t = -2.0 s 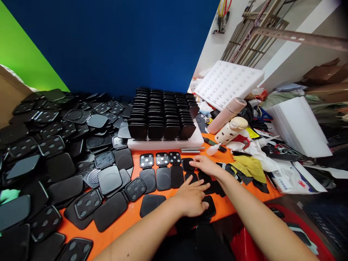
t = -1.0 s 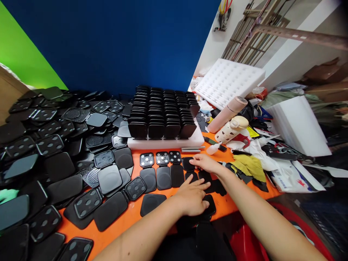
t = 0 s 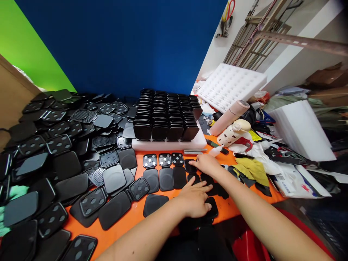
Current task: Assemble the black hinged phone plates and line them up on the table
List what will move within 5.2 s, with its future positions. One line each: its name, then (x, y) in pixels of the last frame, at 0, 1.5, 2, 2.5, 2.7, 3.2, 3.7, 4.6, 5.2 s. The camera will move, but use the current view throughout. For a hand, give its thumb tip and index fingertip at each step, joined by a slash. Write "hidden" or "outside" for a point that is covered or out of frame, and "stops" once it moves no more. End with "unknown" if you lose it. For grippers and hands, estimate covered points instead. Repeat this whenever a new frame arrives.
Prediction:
small black square insert: (220, 190) (183, 162) (177, 161) stops
left hand: (212, 208)/(211, 205) (198, 202)/(196, 201) (197, 204)/(195, 203) (197, 204)/(195, 202) (196, 204)/(195, 202) (196, 204)/(195, 202) (196, 202)/(195, 202) (196, 205)/(196, 201) (196, 206)/(195, 201)
right hand: (191, 161)/(198, 165) (187, 159)/(191, 164) (180, 159)/(186, 163) (180, 159)/(185, 163) (179, 159)/(185, 163) (177, 159)/(184, 162) (206, 170)/(202, 172) unknown

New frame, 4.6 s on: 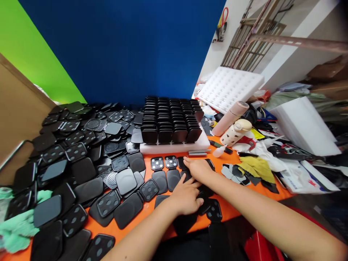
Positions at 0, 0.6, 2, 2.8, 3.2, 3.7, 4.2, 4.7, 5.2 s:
black hinged phone plate: (185, 171) (184, 171) (203, 153) (193, 182) (191, 189) (234, 123) (206, 111) (205, 116) hidden
black hinged phone plate: (186, 220) (186, 220) (191, 209) (196, 207) stops
small black square insert: (183, 164) (182, 164) (208, 146) (192, 178) (181, 175) (220, 127) hidden hidden hidden
left hand: (205, 204)/(204, 200) (205, 204)/(204, 200) (196, 196)/(192, 191) (193, 184)/(191, 180) (184, 179)/(182, 175) (196, 150)/(199, 147) (200, 114)/(209, 107) (200, 116)/(205, 110) (201, 145)/(203, 142)

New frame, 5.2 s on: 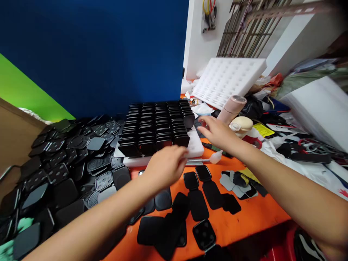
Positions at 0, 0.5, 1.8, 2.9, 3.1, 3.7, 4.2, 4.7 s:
black hinged phone plate: (195, 195) (195, 195) (195, 195) (195, 195) (194, 198) (224, 157) (191, 123) (193, 126)
black hinged phone plate: (175, 221) (183, 216) (193, 124) hidden hidden hidden hidden hidden
black hinged plate with glue dots: (207, 244) (203, 246) (182, 227) stops
small black square insert: (191, 181) (191, 181) (191, 181) (191, 181) (194, 183) (202, 154) hidden hidden
left hand: (183, 160)/(187, 154) (183, 219)/(181, 193) (183, 127)/(194, 115) (190, 166)/(193, 164) (192, 182)/(190, 174) (188, 159)/(192, 159) (184, 126)/(194, 115) (192, 133)/(196, 130)
right hand: (198, 134)/(196, 128) (205, 236)/(202, 220) (197, 118)/(193, 118) (202, 160)/(196, 158) (199, 229)/(188, 210) (239, 156)/(234, 154) (193, 122)/(190, 122) (192, 128)/(191, 124)

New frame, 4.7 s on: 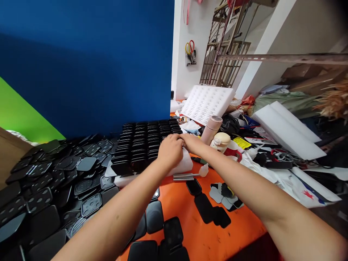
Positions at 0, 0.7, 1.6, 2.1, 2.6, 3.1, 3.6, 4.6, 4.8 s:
black hinged phone plate: (200, 200) (198, 202) (202, 164) (183, 137) (179, 141) (177, 144) hidden hidden hidden
small black square insert: (219, 216) (219, 216) (219, 216) (219, 216) (219, 216) (219, 216) (218, 217) (215, 219) (162, 199)
left hand: (181, 148)/(185, 146) (187, 188)/(190, 179) (190, 173)/(193, 171) (175, 138)/(181, 129) (173, 139)/(178, 135) (168, 145)/(173, 142) (158, 243)/(161, 218) (167, 235)/(165, 213) (167, 236)/(162, 210)

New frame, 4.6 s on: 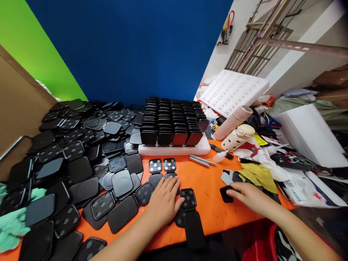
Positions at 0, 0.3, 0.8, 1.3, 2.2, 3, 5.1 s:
small black square insert: (227, 194) (181, 169) (169, 164) stops
right hand: (226, 189)/(230, 196) (186, 170)/(189, 175) (172, 163)/(178, 167) (171, 163)/(176, 168) (172, 162)/(174, 159) (232, 198)/(229, 201) (231, 202)/(227, 189)

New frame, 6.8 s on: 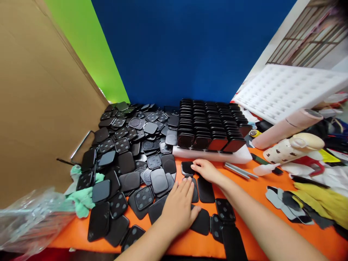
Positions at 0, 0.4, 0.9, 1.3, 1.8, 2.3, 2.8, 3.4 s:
left hand: (200, 208)/(195, 184) (200, 208)/(195, 183) (202, 208)/(195, 184) (201, 209)/(195, 184) (201, 208)/(195, 183) (202, 210)/(198, 185) (203, 213)/(199, 187) (204, 217)/(201, 191)
right hand: (192, 166)/(194, 171) (191, 166)/(195, 172) (190, 165)/(194, 172) (189, 165)/(194, 171) (199, 162)/(196, 165) (207, 179)/(204, 177) (188, 165)/(190, 165) (183, 165)/(184, 165)

